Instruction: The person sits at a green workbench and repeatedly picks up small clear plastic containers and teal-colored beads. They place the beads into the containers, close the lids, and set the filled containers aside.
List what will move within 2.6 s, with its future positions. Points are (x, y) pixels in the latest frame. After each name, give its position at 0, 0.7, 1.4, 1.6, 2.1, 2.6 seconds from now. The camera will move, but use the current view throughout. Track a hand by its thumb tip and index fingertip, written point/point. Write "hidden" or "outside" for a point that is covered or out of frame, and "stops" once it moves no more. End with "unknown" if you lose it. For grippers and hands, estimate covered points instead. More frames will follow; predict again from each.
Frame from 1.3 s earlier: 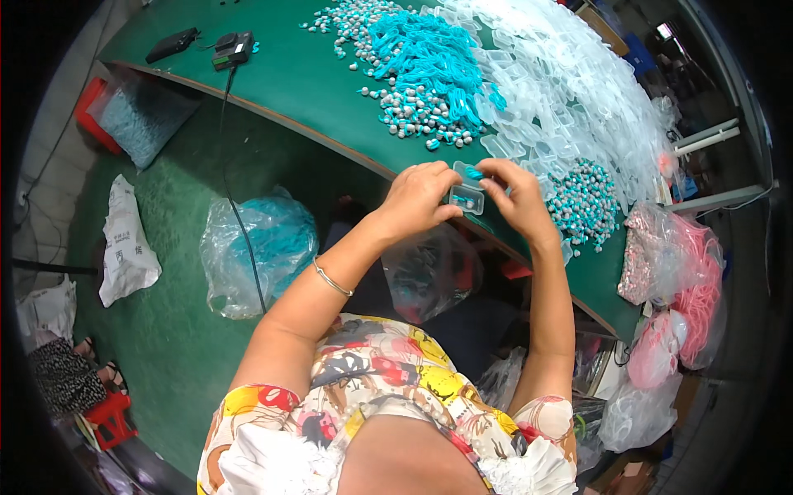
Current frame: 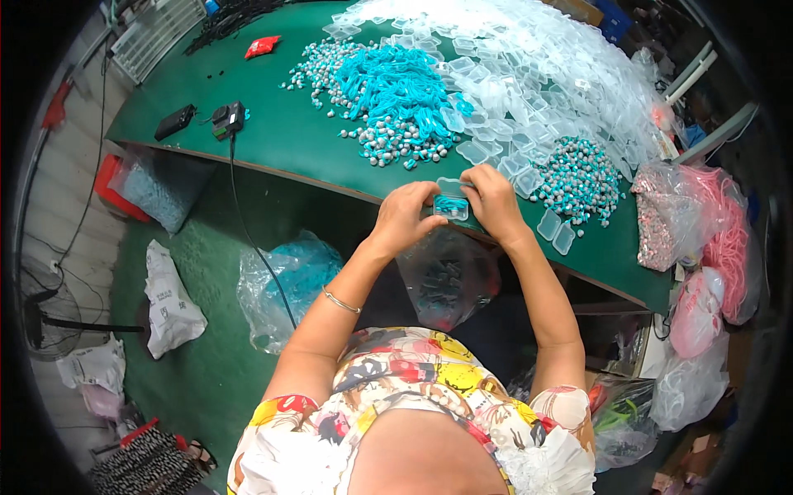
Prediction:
small clear plastic hinged container: (451, 202) (436, 202) (443, 199) (447, 202) (433, 196) (409, 183)
small teal cord bundle: (451, 203) (434, 197) (441, 196) (443, 202) (432, 194) hidden
left hand: (443, 220)/(437, 190) (428, 213)/(423, 190) (427, 200)/(423, 192) (431, 200)/(426, 192) (417, 199)/(421, 189) (390, 189)/(397, 173)
right hand: (464, 190)/(464, 179) (449, 203)/(450, 190) (457, 210)/(457, 194) (461, 210)/(459, 193) (442, 207)/(444, 191) (414, 196)/(421, 188)

